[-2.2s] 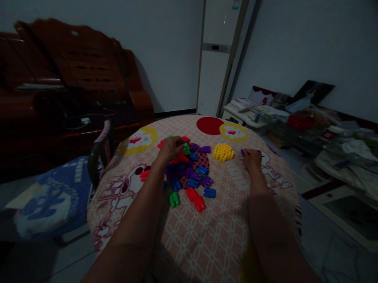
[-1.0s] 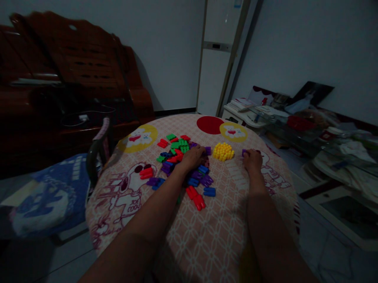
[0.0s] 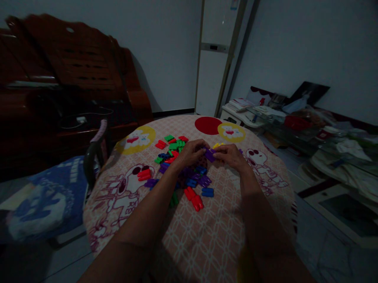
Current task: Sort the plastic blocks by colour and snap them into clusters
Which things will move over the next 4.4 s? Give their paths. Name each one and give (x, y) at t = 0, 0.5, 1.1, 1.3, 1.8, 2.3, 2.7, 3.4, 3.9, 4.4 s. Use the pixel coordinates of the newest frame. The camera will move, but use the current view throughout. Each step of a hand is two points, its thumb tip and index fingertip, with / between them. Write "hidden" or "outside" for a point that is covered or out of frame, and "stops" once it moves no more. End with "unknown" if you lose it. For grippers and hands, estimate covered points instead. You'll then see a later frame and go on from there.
purple plastic block: (210, 156) (249, 149) (242, 151) (242, 153) (242, 153) (242, 153) (242, 153) hidden hidden hidden
purple plastic block: hidden (199, 148) (201, 151) (202, 150) (207, 153) (246, 143) (249, 150) (244, 152) hidden hidden
purple plastic block: (205, 182) (205, 182) (205, 182) (205, 182) (205, 182) (205, 182) (205, 182) (205, 182) (205, 181) (207, 160)
left hand: (205, 151)/(209, 150) (196, 146)/(198, 144) (199, 148)/(201, 147) (200, 148)/(202, 147) (206, 153)/(207, 149) (199, 146)/(199, 144) (198, 146)/(197, 144) (190, 153)/(193, 151) (190, 153)/(195, 147) (194, 154)/(195, 152)
right hand: (213, 156)/(211, 154) (250, 148)/(252, 148) (244, 151)/(243, 153) (248, 149)/(245, 154) (210, 155)/(206, 152) (247, 146)/(247, 140) (250, 151)/(251, 149) (251, 148)/(249, 143) (209, 179)/(216, 178) (210, 166)/(209, 162)

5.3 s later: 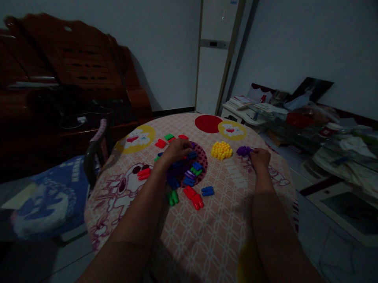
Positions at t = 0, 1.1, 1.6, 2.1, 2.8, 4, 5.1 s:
purple plastic block: hidden hidden hidden hidden (163, 167) (261, 154) (252, 152)
left hand: (191, 151)/(192, 149) (159, 143)/(161, 140) (167, 165)/(167, 152) (166, 168)/(172, 151) (167, 166)/(175, 147) (201, 148)/(205, 141) (188, 140)/(187, 134)
right hand: (251, 153)/(249, 153) (239, 145)/(236, 140) (239, 145)/(236, 141) (238, 145)/(235, 140) (237, 144)/(234, 140) (265, 154)/(264, 152) (248, 156)/(251, 150)

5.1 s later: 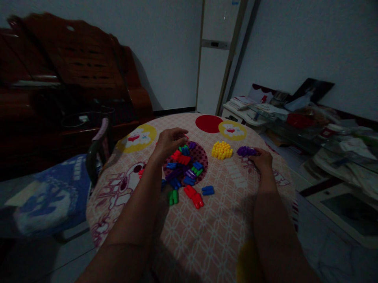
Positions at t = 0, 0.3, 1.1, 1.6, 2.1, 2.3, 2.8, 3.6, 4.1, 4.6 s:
purple plastic block: (175, 173) (175, 173) (181, 164) (185, 158) (216, 145) (246, 143) (252, 152) hidden hidden hidden
purple plastic block: hidden hidden hidden hidden (187, 143) (184, 140) (186, 140) (205, 149) (217, 146) (246, 153)
left hand: (189, 140)/(188, 133) (173, 152)/(174, 151) (173, 150)/(175, 148) (185, 148)/(185, 149) (193, 144)/(191, 142) (189, 140)/(186, 139) (191, 141)/(189, 140) (205, 149)/(206, 146) (205, 149)/(206, 145) (193, 143)/(192, 141)
right hand: (249, 156)/(252, 150) (253, 147)/(256, 141) (179, 178)/(170, 172) (187, 163)/(183, 156) (211, 146)/(214, 143) (243, 143)/(243, 139) (255, 151)/(253, 150) (230, 142)/(230, 143) (219, 146)/(221, 144) (250, 154)/(244, 150)

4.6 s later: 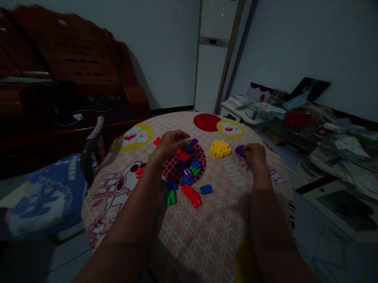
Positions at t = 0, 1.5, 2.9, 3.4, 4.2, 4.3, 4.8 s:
purple plastic block: (194, 141) (213, 146) (250, 145) (247, 148) hidden hidden hidden
purple plastic block: hidden hidden hidden hidden hidden (185, 156) (239, 150)
left hand: (191, 142)/(190, 139) (211, 154)/(213, 154) (181, 133)/(181, 131) (175, 130)/(175, 129) (167, 126)/(167, 124) (168, 126)/(168, 124) (173, 128)/(174, 127)
right hand: (247, 152)/(242, 149) (213, 147)/(211, 145) (254, 142)/(249, 141) (250, 141)/(244, 137) (187, 155)/(184, 155) (188, 155)/(183, 156) (240, 148)/(241, 146)

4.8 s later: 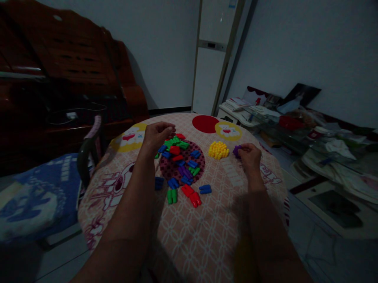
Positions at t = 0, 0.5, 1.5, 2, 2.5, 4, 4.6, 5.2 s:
purple plastic block: (237, 151) (247, 154) hidden hidden hidden hidden hidden hidden
purple plastic block: (187, 173) (187, 173) (202, 161) (252, 157) hidden hidden hidden hidden
purple plastic block: (182, 170) (182, 170) (182, 170) (182, 170) (182, 170) (179, 173) (207, 148) (243, 154)
right hand: (238, 149)/(239, 147) (247, 157)/(248, 156) (199, 164)/(198, 162) (255, 156)/(256, 154) unknown

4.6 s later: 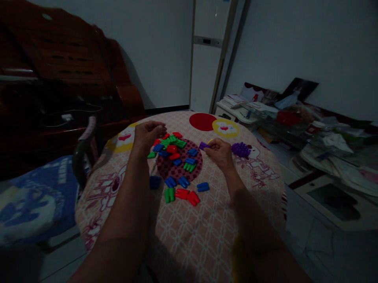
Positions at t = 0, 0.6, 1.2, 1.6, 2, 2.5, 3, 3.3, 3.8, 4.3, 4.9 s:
purple plastic block: (203, 145) (240, 151) hidden hidden hidden hidden hidden hidden hidden hidden hidden
red plastic block: (177, 135) (177, 135) (177, 135) (177, 135) (177, 135) (177, 135) (191, 143) (201, 149) (198, 152) (194, 156) hidden
blue plastic block: (193, 153) (193, 153) (193, 153) (193, 153) (193, 153) (193, 153) (193, 153) hidden hidden hidden (200, 160)
bunch of red, green and blue blocks: (169, 146) (169, 146) (169, 146) (169, 146) (171, 148) (168, 167) (153, 170) stops
left hand: (164, 127)/(164, 126) (166, 128)/(166, 127) (157, 118)/(158, 117) (165, 134)/(161, 130) (174, 131)/(166, 129) (174, 158)/(173, 155) (187, 137)/(180, 136) (202, 159)/(199, 150) unknown
right hand: (205, 149)/(207, 148) (242, 153)/(238, 150) (233, 152)/(231, 153) (222, 175)/(220, 171) (222, 177)/(218, 175) (222, 176)/(220, 175) (223, 175)/(220, 174) (223, 175)/(221, 174) (224, 175)/(221, 175) (224, 175)/(222, 175) (216, 173)/(212, 172)

